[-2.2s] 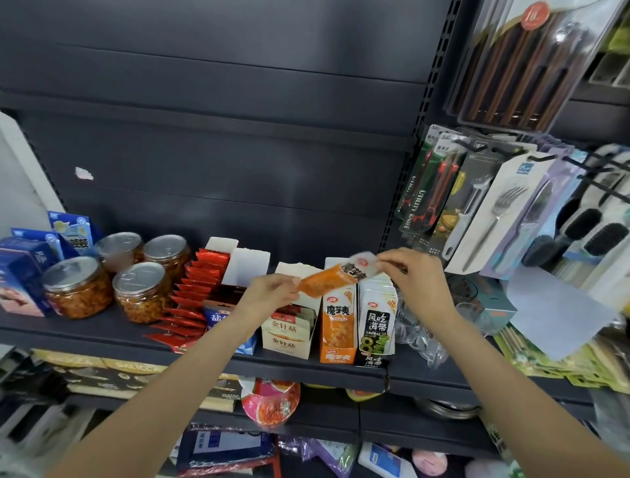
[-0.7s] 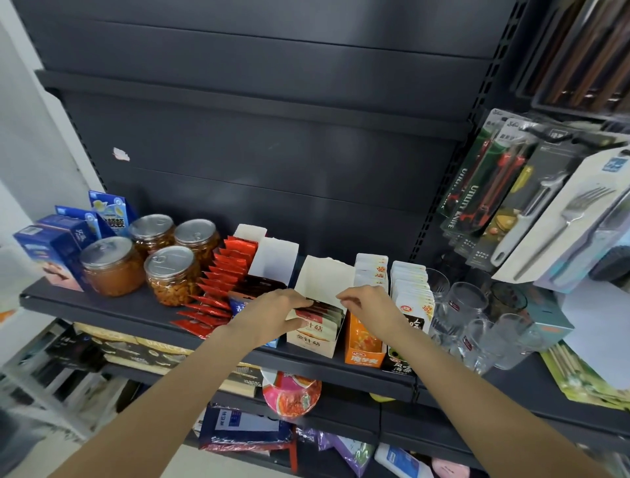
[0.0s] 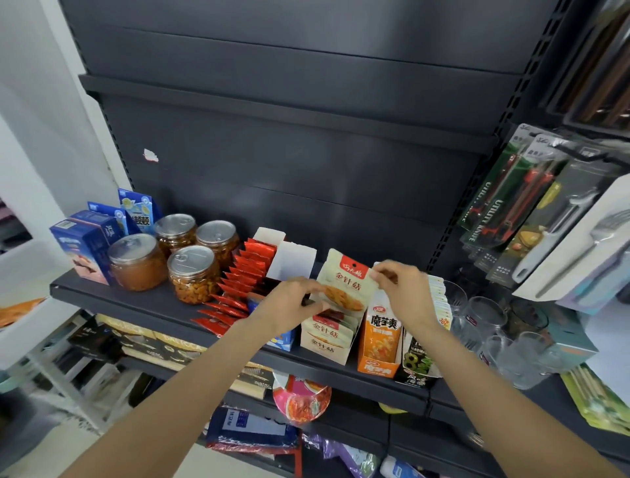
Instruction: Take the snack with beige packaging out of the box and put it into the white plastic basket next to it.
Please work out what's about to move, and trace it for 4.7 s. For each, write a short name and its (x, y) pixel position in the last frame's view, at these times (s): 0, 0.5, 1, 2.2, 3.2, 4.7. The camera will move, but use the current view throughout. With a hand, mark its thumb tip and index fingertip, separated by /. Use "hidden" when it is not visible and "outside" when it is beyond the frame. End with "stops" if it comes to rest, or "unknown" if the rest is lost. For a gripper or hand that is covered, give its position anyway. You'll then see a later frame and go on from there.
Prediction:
beige snack pouch: (345, 283) (357, 261) (344, 268) (360, 271) (346, 283) (360, 288)
left hand: (325, 302)/(327, 285) (313, 254)/(322, 266) (311, 281)/(306, 227) (312, 285)/(313, 281) (322, 304)/(327, 303) (321, 231)/(328, 223)
right hand: (372, 272)/(367, 275) (402, 255)/(398, 249) (393, 278)/(395, 239) (384, 264)/(379, 264) (360, 271)/(354, 267) (354, 242)/(345, 239)

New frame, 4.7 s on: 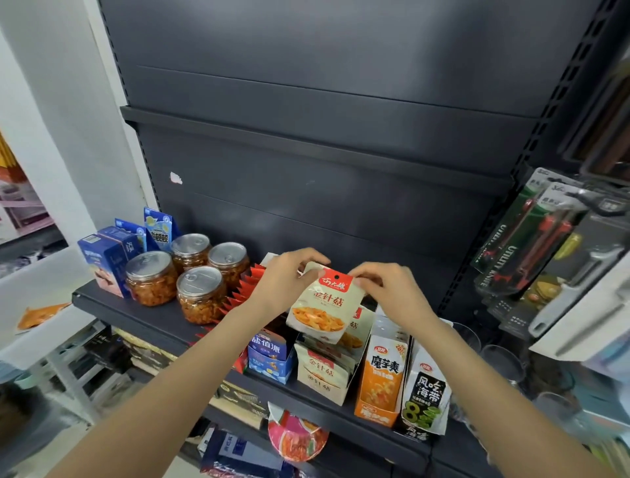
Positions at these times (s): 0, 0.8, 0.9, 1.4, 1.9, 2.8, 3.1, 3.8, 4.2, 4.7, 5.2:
beige snack pouch: (325, 305) (347, 281) (349, 281) (346, 287) (361, 295) (347, 320) (345, 318) (355, 323) (345, 332) (332, 343) (332, 343)
beige snack pouch: hidden hidden hidden hidden hidden hidden (326, 334) (329, 317) (329, 312) (316, 300) (313, 299)
left hand: (319, 267)/(327, 259) (308, 288)/(309, 257) (311, 296)/(314, 255) (302, 298)/(310, 261) (309, 292)/(313, 293) (313, 340)/(326, 339) (310, 319)/(316, 319) (309, 291)/(314, 288) (307, 281)/(312, 278) (294, 272)/(303, 268) (297, 267)/(308, 268)
right hand: (353, 281)/(344, 276) (396, 289)/(385, 274) (392, 296)/(386, 271) (401, 291)/(388, 268) (391, 286)/(386, 286) (360, 298)/(358, 296) (362, 298)/(356, 294) (356, 311)/(357, 312) (350, 320)/(350, 295) (352, 329)/(350, 330) (345, 305)/(352, 269)

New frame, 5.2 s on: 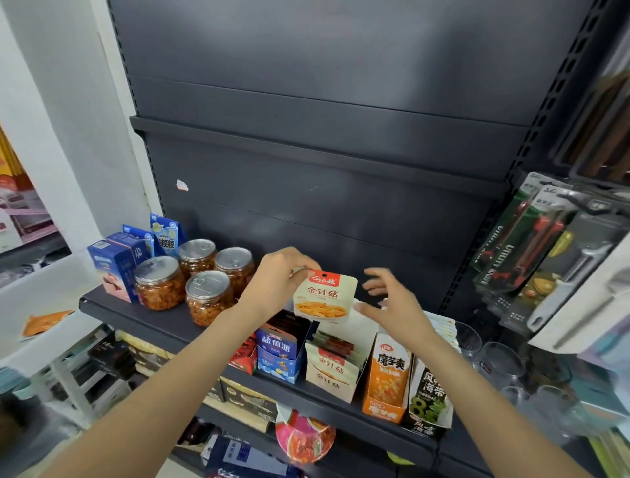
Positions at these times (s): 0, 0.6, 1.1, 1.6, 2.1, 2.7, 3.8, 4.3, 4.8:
beige snack pouch: (325, 297) (349, 290) (339, 294) (352, 309) (388, 300) (393, 294) (348, 332) (351, 324) (351, 325)
left hand: (309, 267)/(319, 267) (311, 290)/(314, 309) (299, 302)/(297, 261) (308, 319)/(312, 300) (320, 325)/(325, 318) (327, 322)/(328, 327) (326, 307)/(332, 309) (330, 322)/(334, 313) (326, 343)/(334, 336)
right hand: (354, 302)/(360, 269) (381, 279)/(375, 275) (380, 310)/(386, 283) (395, 308)/(387, 293) (416, 296)/(411, 294) (426, 290)/(420, 288) (364, 314)/(362, 313) (376, 314)/(371, 310) (373, 313)/(370, 308)

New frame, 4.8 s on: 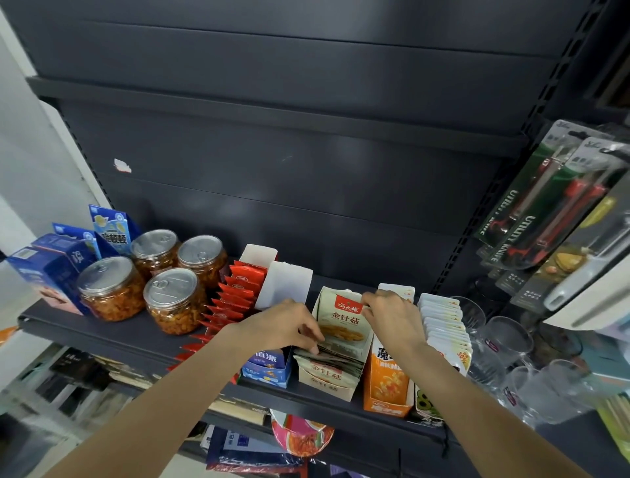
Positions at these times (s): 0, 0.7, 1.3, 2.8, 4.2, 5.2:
beige snack pouch: (345, 319) (342, 317) (344, 315) (343, 348) (343, 348) hidden
beige snack pouch: hidden (328, 344) (335, 336) (335, 281) (354, 293) (344, 323)
left hand: (318, 347)/(326, 336) (314, 321)/(323, 325) (320, 317)/(321, 320) (273, 261)/(297, 268) (292, 281)/(303, 292) (309, 340)/(322, 334)
right hand: (369, 305)/(364, 298) (361, 305)/(354, 299) (370, 300)/(369, 298) (384, 279)/(376, 271) (396, 280)/(388, 278) (364, 302)/(352, 285)

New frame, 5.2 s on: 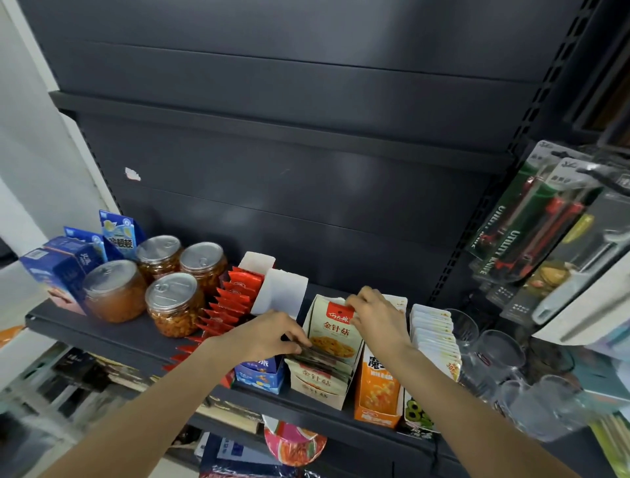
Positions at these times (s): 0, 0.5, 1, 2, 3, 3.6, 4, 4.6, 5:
beige snack pouch: (335, 330) (334, 328) (330, 328) hidden (324, 345) (324, 345) (324, 345) hidden hidden
beige snack pouch: hidden hidden (321, 353) (321, 326) (318, 288) (309, 299) (314, 293) (342, 315) (328, 329)
left hand: (300, 346)/(313, 341) (300, 348)/(310, 344) (301, 331)/(308, 333) (302, 300)/(306, 303) (281, 280)/(289, 280) (275, 297)/(279, 253) (279, 284)/(287, 279) (301, 326)/(303, 320) (301, 339)/(310, 333)
right hand: (356, 311)/(344, 293) (353, 309)/(342, 292) (346, 313)/(341, 310) (349, 307)/(347, 299) (371, 268)/(360, 263) (369, 282)/(365, 260) (375, 280)/(367, 272) (377, 301)/(377, 309) (349, 311)/(344, 292)

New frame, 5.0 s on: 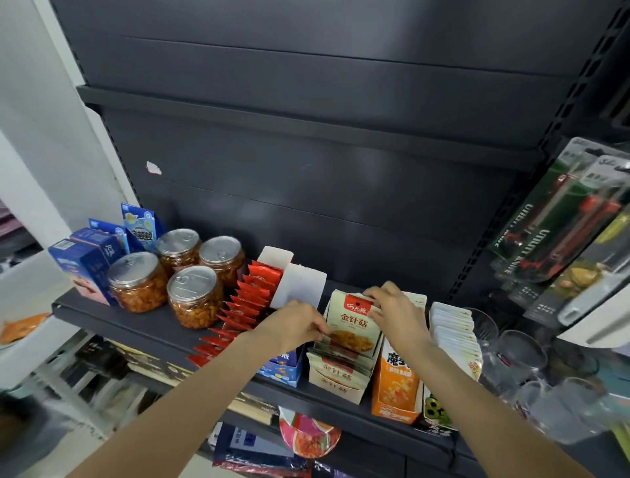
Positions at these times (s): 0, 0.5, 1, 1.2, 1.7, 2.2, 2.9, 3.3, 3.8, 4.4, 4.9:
beige snack pouch: hidden (349, 344) (345, 317) (341, 306) (358, 282) (358, 270) (356, 287) (379, 282) (366, 317) (354, 316) hidden
beige snack pouch: hidden hidden hidden hidden hidden hidden hidden hidden hidden (346, 340) (345, 321)
left hand: (321, 333)/(330, 328) (328, 327)/(329, 325) (324, 289)/(327, 294) (324, 279)/(328, 284) (318, 248)/(322, 257) (310, 272)/(315, 253) (304, 287)/(311, 249) (315, 271)/(329, 288) (318, 327)/(329, 323) (325, 315)/(333, 316) (319, 292)/(326, 295)
right hand: (369, 306)/(364, 288) (367, 308)/(368, 302) (370, 310)/(364, 308) (373, 293)/(367, 282) (383, 259)/(376, 261) (414, 267)/(402, 254) (425, 290)/(406, 266) (430, 285)/(422, 278) (392, 304)/(386, 301) (366, 309)/(366, 284) (369, 314)/(364, 302)

